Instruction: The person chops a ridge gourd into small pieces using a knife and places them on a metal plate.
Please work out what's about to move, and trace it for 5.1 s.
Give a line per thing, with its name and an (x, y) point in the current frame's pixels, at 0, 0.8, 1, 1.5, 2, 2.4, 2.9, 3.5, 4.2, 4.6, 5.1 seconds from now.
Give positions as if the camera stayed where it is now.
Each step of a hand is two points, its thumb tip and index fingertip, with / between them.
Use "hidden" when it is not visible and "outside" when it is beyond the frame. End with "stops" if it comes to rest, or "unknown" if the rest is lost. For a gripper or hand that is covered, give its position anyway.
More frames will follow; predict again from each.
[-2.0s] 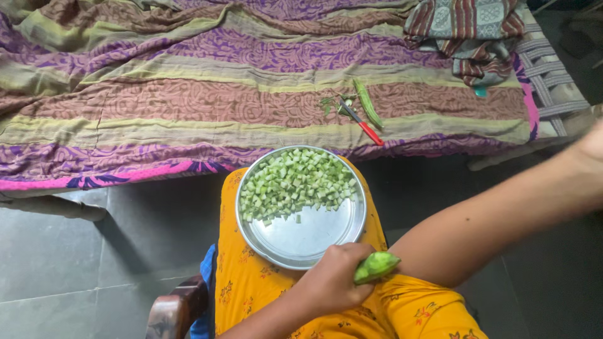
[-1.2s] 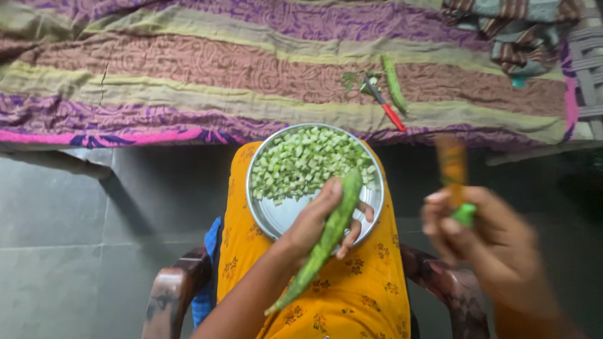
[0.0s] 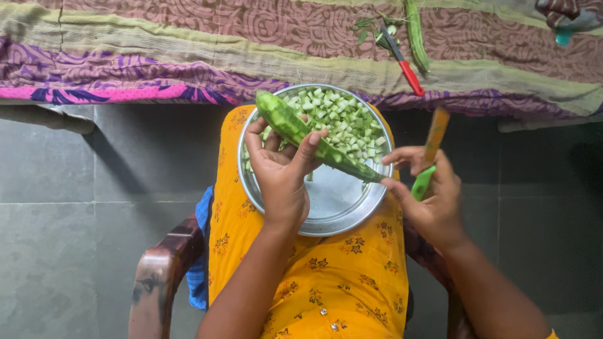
large partly peeled ridge gourd: (318, 146) (317, 145) (317, 146) (323, 151) (308, 146) (313, 148) (317, 149) (320, 148) (316, 147) (302, 150) (320, 151)
green-handled knife: (429, 160) (418, 158) (435, 156) (433, 144) (430, 150) (457, 138) (421, 165) (450, 132) (446, 138) (470, 127) (449, 147)
left hand: (315, 135)/(278, 112) (291, 132)/(301, 118) (293, 132)/(297, 117) (289, 134)/(298, 104) (266, 137)/(269, 117) (288, 140)/(280, 129) (309, 142)/(292, 134) (295, 142)/(286, 125) (285, 141)/(285, 135) (277, 144)/(272, 137) (328, 151)/(307, 124)
right hand: (383, 183)/(407, 163) (378, 184)/(408, 176) (394, 172)/(422, 172) (399, 163)/(415, 159) (399, 166)/(418, 165) (424, 141)/(445, 146) (380, 167)/(390, 158) (425, 132)/(437, 139) (405, 155)/(431, 157) (433, 133)/(451, 127) (402, 163)/(430, 161)

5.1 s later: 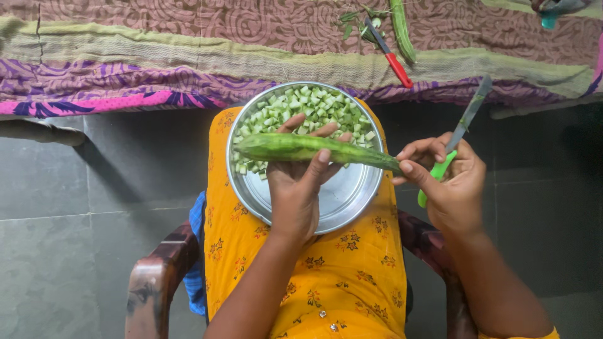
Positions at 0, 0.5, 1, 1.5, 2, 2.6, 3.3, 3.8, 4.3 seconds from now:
large partly peeled ridge gourd: (316, 149) (317, 159) (299, 155) (302, 155) (319, 135) (328, 144) (340, 149) stops
green-handled knife: (454, 143) (451, 172) (475, 136) (472, 123) (435, 145) (389, 158) (374, 176) (378, 167) (377, 167)
left hand: (325, 151)/(301, 119) (339, 159)/(317, 138) (306, 150)/(269, 134) (298, 144)/(278, 139) (288, 140)/(294, 117) (308, 137)/(339, 120) (319, 143)/(346, 150) stops
right hand: (403, 160)/(433, 158) (386, 177)/(417, 175) (426, 142)/(450, 152) (431, 121)/(444, 130) (394, 162)/(419, 163) (392, 169)/(382, 147) (382, 179)/(377, 169) (386, 167)/(379, 158) (386, 168)/(380, 158)

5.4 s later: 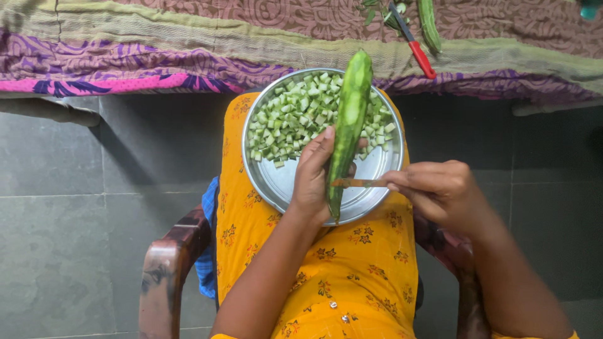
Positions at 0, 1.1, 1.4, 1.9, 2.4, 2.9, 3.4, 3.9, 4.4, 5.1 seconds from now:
large partly peeled ridge gourd: (347, 135) (340, 130) (343, 132) (344, 132) (342, 131) (336, 129) (324, 127) (324, 129) (336, 133) (332, 130)
green-handled knife: (383, 184) (375, 200) (380, 180) (380, 189) (379, 187) (377, 178) (375, 183) (370, 184) (373, 192) (369, 194)
left hand: (327, 129)/(353, 132) (321, 125)/(347, 127) (324, 126)/(351, 128) (324, 126)/(350, 123) (320, 122)/(348, 124) (314, 121)/(340, 124) (304, 118)/(337, 124) (304, 121)/(332, 119) (314, 123)/(341, 130) (308, 121)/(336, 127)
right hand: (397, 187)/(387, 177) (385, 202)/(374, 198) (393, 183)/(383, 171) (392, 193)/(383, 181) (389, 191)/(379, 180) (381, 180)/(378, 172) (382, 185)/(374, 181) (377, 185)/(369, 180) (380, 195)/(375, 185) (378, 195)/(369, 185)

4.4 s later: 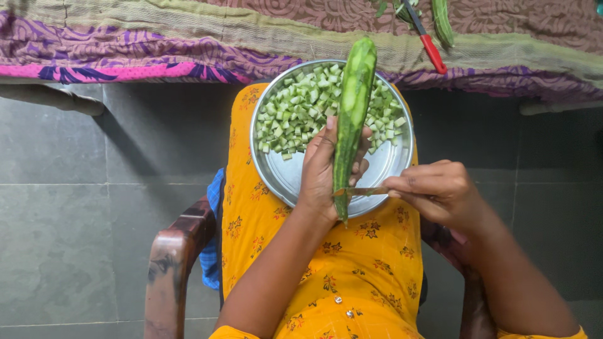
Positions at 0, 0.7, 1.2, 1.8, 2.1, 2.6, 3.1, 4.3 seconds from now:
large partly peeled ridge gourd: (351, 129) (346, 125) (332, 124) (361, 127) (369, 129) (375, 132) (373, 130) (370, 129)
green-handled knife: (384, 190) (380, 192) (386, 185) (393, 170) (412, 147) (410, 163) (400, 171) (398, 167)
left hand: (328, 118)/(356, 125) (322, 115)/(350, 123) (312, 113)/(345, 121) (338, 119)/(364, 114) (346, 124)/(372, 115) (356, 128)/(379, 121) (350, 124)/(378, 117) (350, 124)/(372, 114)
right hand: (391, 193)/(387, 182) (390, 193)/(381, 183) (394, 186)/(387, 180) (404, 173)/(395, 166) (416, 152)/(414, 142) (417, 168)/(413, 155) (407, 176)/(402, 167) (413, 168)/(402, 163)

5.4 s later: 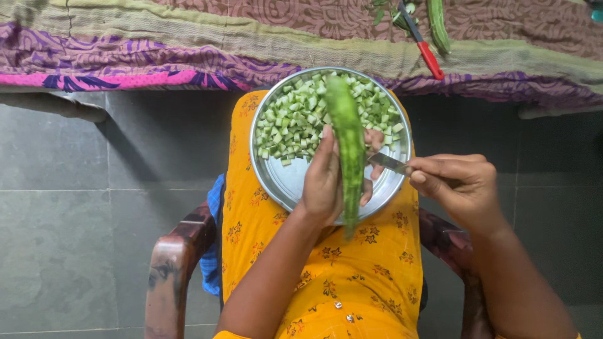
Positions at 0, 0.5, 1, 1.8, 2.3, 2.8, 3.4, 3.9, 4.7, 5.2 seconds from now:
large partly peeled ridge gourd: (351, 151) (370, 171) (369, 173) (365, 173) (364, 173) (363, 177) (361, 172) (358, 173) (353, 180) (354, 186)
green-handled knife: (406, 169) (430, 134) (441, 131) (426, 135) (416, 148) (421, 146) (403, 168) (399, 167) (419, 150) (417, 152)
left hand: (334, 131)/(371, 134) (374, 146)/(383, 109) (370, 145)/(382, 111) (366, 145)/(377, 110) (365, 147)/(376, 110) (365, 148)/(375, 114) (360, 145)/(368, 106) (333, 131)/(369, 109) (347, 137)/(374, 119) (348, 140)/(372, 127)
right hand: (415, 175)/(410, 163) (434, 139)/(432, 126) (446, 134)/(447, 127) (434, 138)/(433, 132) (427, 149)/(421, 142) (429, 149)/(427, 139) (413, 174)/(408, 164) (405, 172)/(404, 160) (421, 155)/(419, 143) (421, 155)/(419, 143)

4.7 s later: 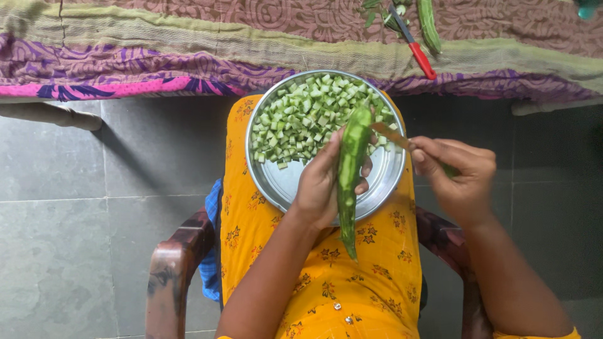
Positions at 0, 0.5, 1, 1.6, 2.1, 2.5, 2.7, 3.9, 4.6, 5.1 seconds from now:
large partly peeled ridge gourd: (348, 179) (349, 185) (346, 183) (347, 182) (350, 184) (350, 180) (348, 180) (350, 176) (336, 174) (331, 171)
green-handled knife: (412, 147) (410, 149) (383, 178) (395, 150) (391, 168) (388, 167) (377, 180) (399, 159) (382, 168) (374, 168)
left hand: (339, 137)/(366, 118) (341, 139)/(365, 126) (340, 136)/(365, 121) (340, 139)/(362, 121) (344, 140)/(369, 125) (339, 137)/(362, 117) (337, 138)/(360, 120) (335, 130)/(354, 118) (312, 113)/(352, 105) (305, 110)/(339, 99)
right hand: (414, 152)/(412, 141) (414, 152)/(412, 140) (393, 179)/(384, 174) (405, 154)/(400, 144) (399, 173)/(396, 160) (395, 171)/(390, 164) (391, 180)/(381, 172) (403, 167)/(397, 150) (387, 173)/(380, 157) (383, 172)/(374, 164)

